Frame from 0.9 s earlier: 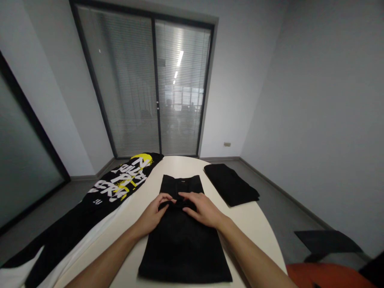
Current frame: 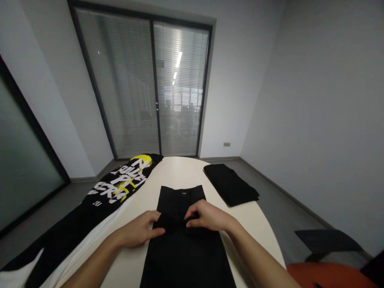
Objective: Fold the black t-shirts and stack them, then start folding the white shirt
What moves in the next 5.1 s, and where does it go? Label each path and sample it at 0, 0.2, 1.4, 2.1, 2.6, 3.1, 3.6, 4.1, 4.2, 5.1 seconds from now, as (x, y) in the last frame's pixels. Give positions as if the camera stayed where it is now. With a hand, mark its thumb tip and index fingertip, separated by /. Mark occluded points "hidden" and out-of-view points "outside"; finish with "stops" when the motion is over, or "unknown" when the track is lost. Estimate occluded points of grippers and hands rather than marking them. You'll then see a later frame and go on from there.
plain black t-shirt: (185, 240) (185, 239) (184, 234) (184, 229) (184, 231) (181, 223) (183, 201) (184, 198) (184, 198) (180, 231)
left hand: (166, 231)/(166, 232) (165, 206)/(169, 205) (161, 204)/(164, 193) (162, 202)/(161, 188) (163, 204)/(162, 193) (157, 202)/(158, 193) (155, 202)/(155, 195) (161, 217)/(161, 212) (161, 220)/(160, 214) (161, 220)/(151, 237)
right hand: (188, 228)/(185, 224) (188, 206)/(187, 206) (200, 189)/(201, 185) (202, 187)/(200, 180) (202, 193)/(199, 188) (195, 197)/(196, 192) (191, 202)/(191, 190) (192, 201)/(195, 193) (192, 201)/(195, 193) (193, 229)/(191, 221)

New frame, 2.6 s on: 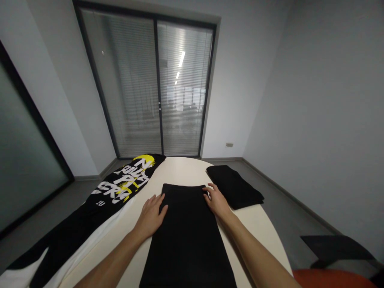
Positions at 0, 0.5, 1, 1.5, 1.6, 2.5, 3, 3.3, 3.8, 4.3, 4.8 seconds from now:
plain black t-shirt: (187, 234) (184, 226) (186, 203) (187, 200) (187, 200) (183, 235) (183, 242) (183, 242) (184, 243) (184, 243) (183, 233)
left hand: (166, 206)/(164, 195) (160, 204)/(160, 194) (158, 204)/(158, 196) (164, 220)/(164, 214) (164, 223)/(163, 216) (165, 223)/(154, 240) (158, 204)/(156, 196) (159, 208)/(158, 201) (161, 207)/(156, 207) (158, 207)/(156, 205) (157, 202)/(157, 197)
right hand: (205, 195)/(202, 190) (198, 200)/(199, 195) (194, 204)/(194, 193) (196, 204)/(198, 195) (196, 204)/(198, 195) (197, 233)/(195, 225) (204, 197)/(207, 197) (204, 199)/(204, 198) (199, 202)/(206, 204) (200, 199)/(206, 198) (205, 193)/(206, 193)

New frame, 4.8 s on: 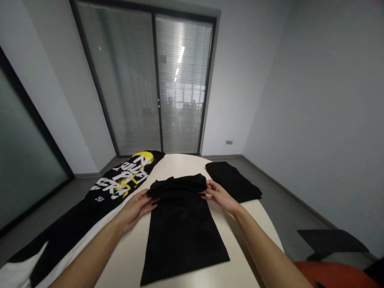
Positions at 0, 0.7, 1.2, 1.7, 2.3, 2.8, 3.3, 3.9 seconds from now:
plain black t-shirt: (181, 226) (181, 226) (181, 221) (181, 222) (183, 204) (183, 206) (183, 207) (179, 219)
left hand: (156, 196)/(156, 192) (158, 213)/(160, 210) (156, 225)/(155, 226) (147, 254)/(160, 229) (159, 212)/(161, 211) (158, 222)/(158, 221) (163, 217)/(176, 204) (171, 206)/(171, 209)
right hand: (203, 188)/(204, 188) (204, 208)/(197, 199) (209, 229)/(204, 218) (215, 248)/(199, 224) (203, 218)/(203, 212) (205, 223)/(206, 217) (190, 210)/(188, 190) (186, 233)/(180, 204)

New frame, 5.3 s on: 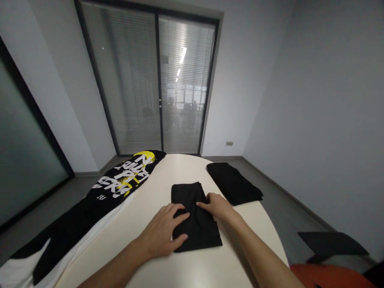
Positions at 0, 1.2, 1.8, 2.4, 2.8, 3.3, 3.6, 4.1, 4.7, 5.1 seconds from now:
plain black t-shirt: (193, 218) (223, 184) (234, 183) (230, 185) (233, 181) stops
left hand: (183, 236)/(190, 215) (172, 212)/(171, 200) (171, 211)/(171, 199) (171, 212)/(171, 200) (148, 194)/(145, 186) (129, 193)/(120, 189) (127, 191)/(119, 184) (148, 196)/(153, 191) (129, 188)/(127, 183) (129, 190)/(127, 185)
right hand: (197, 202)/(206, 203) (221, 167)/(217, 159) (238, 171)/(236, 165) (219, 173)/(222, 170) (201, 182)/(201, 179) (200, 188)/(198, 187) (200, 189)/(198, 188) (197, 191)/(197, 190) stops

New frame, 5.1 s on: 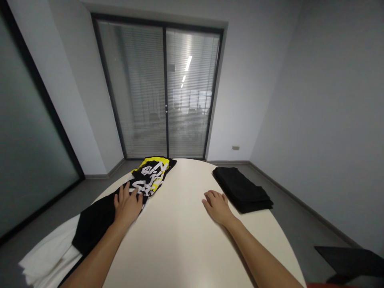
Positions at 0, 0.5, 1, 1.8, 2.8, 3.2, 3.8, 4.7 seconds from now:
black t-shirt with yellow and white print: (114, 206) (123, 209) (149, 214) (184, 225) (188, 233) (194, 232) (197, 228) (195, 236)
white shirt: (53, 251) (53, 251) (53, 251) (98, 223) (107, 221) stops
left hand: (139, 194)/(137, 189) (157, 198)/(160, 186) (190, 241)/(201, 237) (144, 198)/(143, 191) (168, 206)/(167, 193) (179, 224)/(182, 219) (172, 211)/(173, 197) (156, 207)/(152, 204)
right hand: (205, 200)/(205, 196) (205, 200)/(205, 195) (195, 201)/(194, 189) (221, 190)/(217, 185) (204, 214)/(203, 205) (215, 192)/(215, 194) (226, 182)/(239, 174) (213, 203)/(213, 201)

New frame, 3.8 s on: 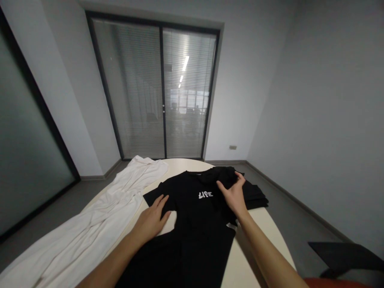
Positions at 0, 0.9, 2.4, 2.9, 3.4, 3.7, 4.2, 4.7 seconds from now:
black t-shirt with yellow and white print: (192, 228) (191, 236) (184, 241) (182, 236) (181, 235) (180, 235) (180, 233) (179, 231)
left hand: (168, 211)/(168, 197) (151, 207)/(148, 205) (146, 200)/(150, 181) (144, 188)/(155, 174) (155, 189)/(152, 179) (150, 194)/(153, 185) (147, 191)/(151, 182) (149, 194)/(157, 181)
right hand: (222, 181)/(235, 172) (209, 202)/(209, 200) (190, 219)/(193, 197) (193, 203)/(197, 192) (194, 206)/(195, 194) (196, 206)/(195, 198) (211, 195)/(210, 185) (205, 188)/(211, 186)

